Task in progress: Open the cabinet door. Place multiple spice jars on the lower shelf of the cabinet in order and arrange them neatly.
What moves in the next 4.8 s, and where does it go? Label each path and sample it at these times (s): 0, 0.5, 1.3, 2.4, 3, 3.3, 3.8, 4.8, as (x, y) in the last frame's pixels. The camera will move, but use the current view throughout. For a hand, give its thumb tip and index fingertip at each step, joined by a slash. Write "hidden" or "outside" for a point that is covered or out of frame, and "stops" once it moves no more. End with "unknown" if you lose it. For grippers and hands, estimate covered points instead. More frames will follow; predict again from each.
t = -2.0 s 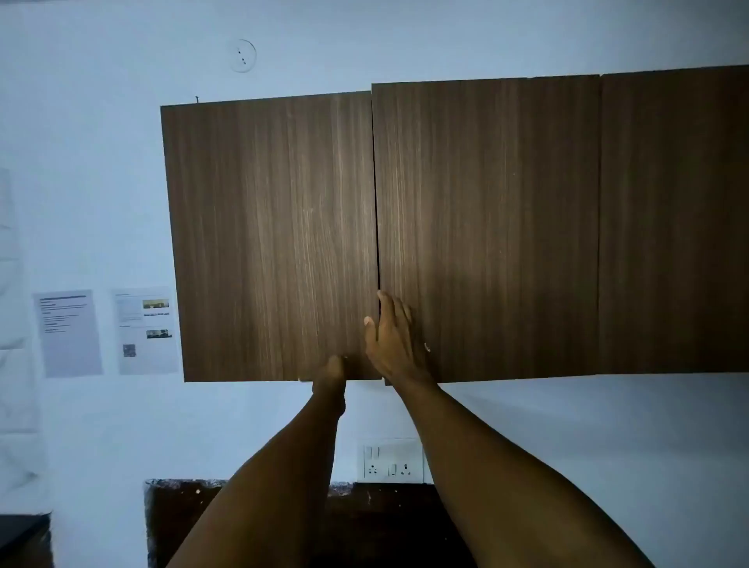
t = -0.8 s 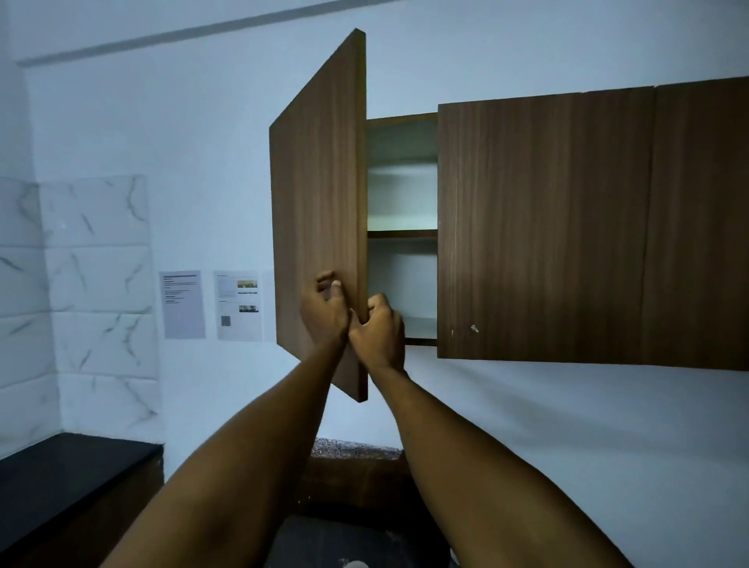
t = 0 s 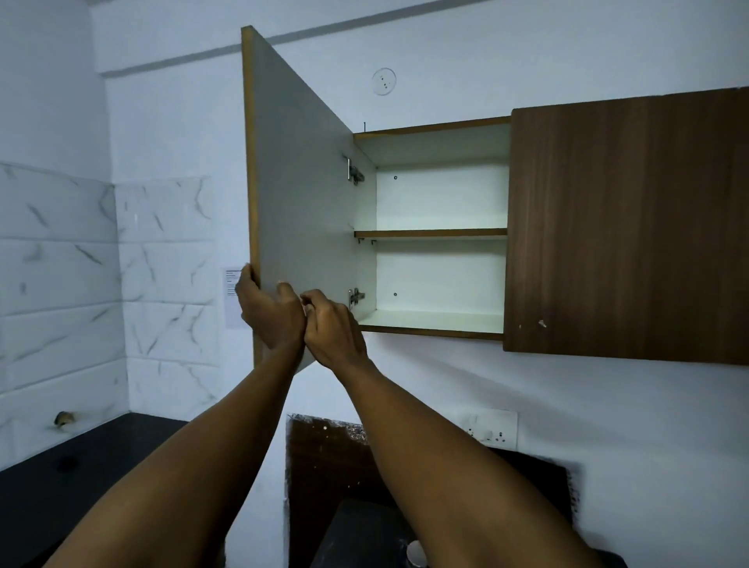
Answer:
left wooden cabinet door: (302, 211) (456, 241) stops
right wooden cabinet door: (614, 228) (614, 228) (609, 222) outside outside stops
steel-lidded jar of green spice: hidden hidden hidden hidden outside outside outside (553, 552)
left hand: (279, 285)/(255, 268) (467, 293)/(453, 275) (538, 293)/(533, 303) outside (705, 368)/(690, 353) (560, 363)/(546, 346) (521, 429)/(518, 418) outside/(541, 538)
right hand: (311, 307)/(305, 296) (491, 283)/(491, 273) (547, 276)/(563, 262) outside (695, 352)/(693, 322) (554, 358)/(559, 339) (522, 427)/(524, 417) (540, 563)/(556, 540)

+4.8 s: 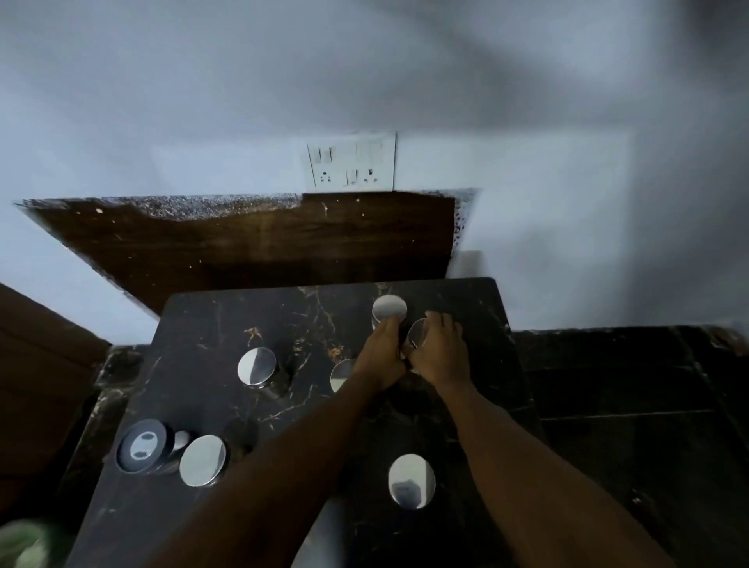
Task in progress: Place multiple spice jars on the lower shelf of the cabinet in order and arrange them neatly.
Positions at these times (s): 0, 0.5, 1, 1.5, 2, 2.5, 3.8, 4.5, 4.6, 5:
steel-lidded jar of green spice: (419, 337) (414, 213) outside outside outside outside outside outside stops
left hand: (417, 356)/(407, 319) (436, 256)/(415, 193) outside outside outside outside outside outside outside (236, 164)/(209, 109)
right hand: (402, 348)/(426, 313) (407, 223)/(403, 151) outside outside outside outside outside outside outside (256, 177)/(255, 117)

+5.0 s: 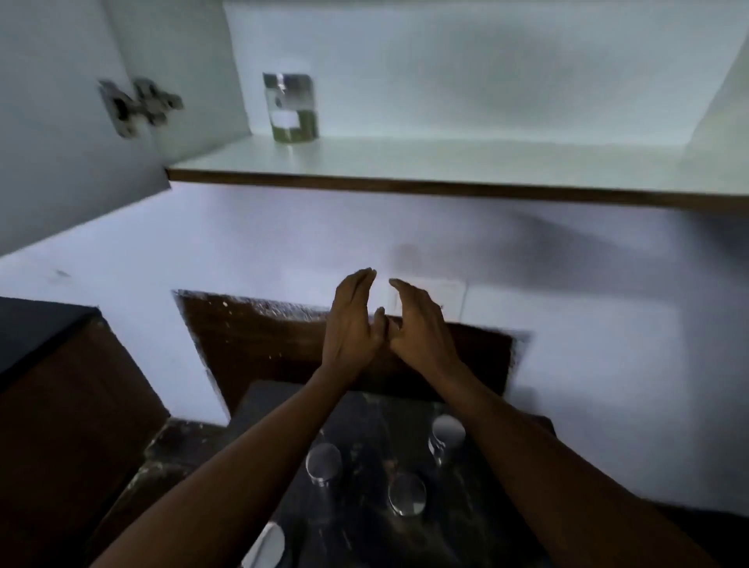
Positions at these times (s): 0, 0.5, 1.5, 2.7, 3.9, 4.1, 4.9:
steel-lidded jar of brown spice: (406, 499) (411, 499) (355, 267) (320, 113) (327, 111) (326, 112) (320, 105)
left hand: (377, 310)/(369, 277) (396, 501)/(396, 470) (380, 302)/(374, 250) (316, 153)/(306, 145) (333, 153)/(329, 133) (333, 152)/(329, 137) (321, 150)/(322, 147)
right hand: (387, 320)/(394, 283) (397, 515)/(413, 472) (362, 255)/(352, 211) (350, 95)/(326, 87) (338, 95)/(327, 82) (344, 114)/(327, 80) (334, 108)/(321, 68)

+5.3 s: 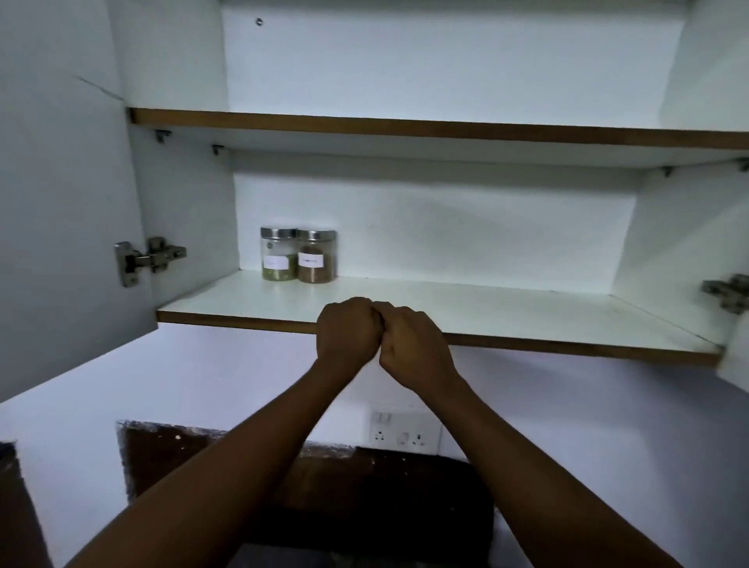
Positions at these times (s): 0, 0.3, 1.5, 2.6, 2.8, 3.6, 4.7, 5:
dark-lidded jar of tan powder: hidden hidden outside (398, 279) (372, 274) (358, 262) stops
left hand: (367, 315)/(367, 327) (466, 386)/(463, 347) outside (418, 310)/(379, 268) (383, 303)/(353, 268) (346, 281)/(343, 276) (340, 284)/(341, 282) (340, 285)/(339, 278)
right hand: (390, 331)/(377, 305) (486, 414)/(478, 378) outside (410, 295)/(397, 263) (385, 278)/(373, 261) (373, 257)/(366, 248) (369, 249)/(368, 223) (366, 266)/(367, 228)

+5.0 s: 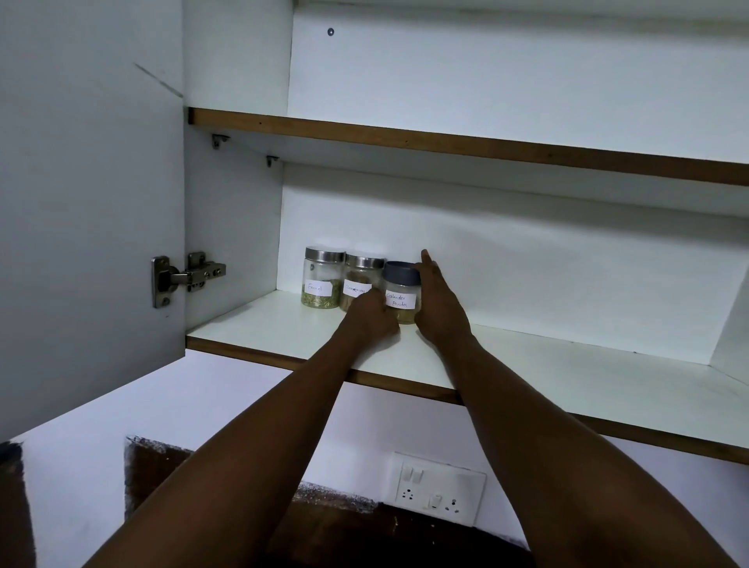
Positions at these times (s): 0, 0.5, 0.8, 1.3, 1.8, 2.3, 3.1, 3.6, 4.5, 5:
steel-lidded black pepper jar: outside outside outside outside outside outside (515, 404) (468, 343) (457, 307) (453, 299)
left hand: (387, 321)/(386, 312) (394, 327)/(394, 316) (423, 355)/(415, 354) outside/(534, 562) outside outside (534, 451)/(495, 364) (483, 374)/(454, 324) (442, 330)/(426, 316) (443, 342)/(443, 326)
right hand: (418, 302)/(423, 258) (435, 330)/(463, 279) (458, 356)/(464, 365) outside outside outside (521, 418)/(544, 352) (499, 337)/(493, 289) (479, 316)/(468, 279) (462, 314)/(465, 274)

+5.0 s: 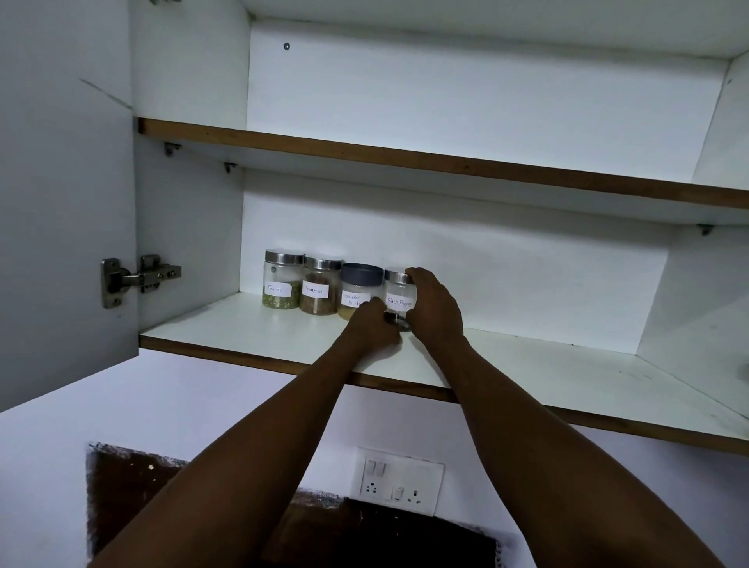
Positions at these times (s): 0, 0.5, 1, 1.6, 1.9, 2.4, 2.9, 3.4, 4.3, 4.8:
steel-lidded jar of dark spice: outside outside outside outside outside outside outside outside (264, 456) (388, 321)
left hand: (392, 338)/(393, 323) (400, 337)/(399, 328) (400, 339)/(400, 326) (389, 329)/(391, 322) (378, 345)/(376, 339) (252, 558)/(254, 512) outside outside (280, 455)/(250, 370) (404, 313)/(373, 259)
right hand: (409, 311)/(412, 274) (409, 323)/(412, 267) (414, 325)/(412, 269) (406, 302)/(422, 256) (390, 312)/(383, 299) (261, 532)/(246, 510) outside outside (267, 473)/(274, 381) (396, 332)/(399, 267)

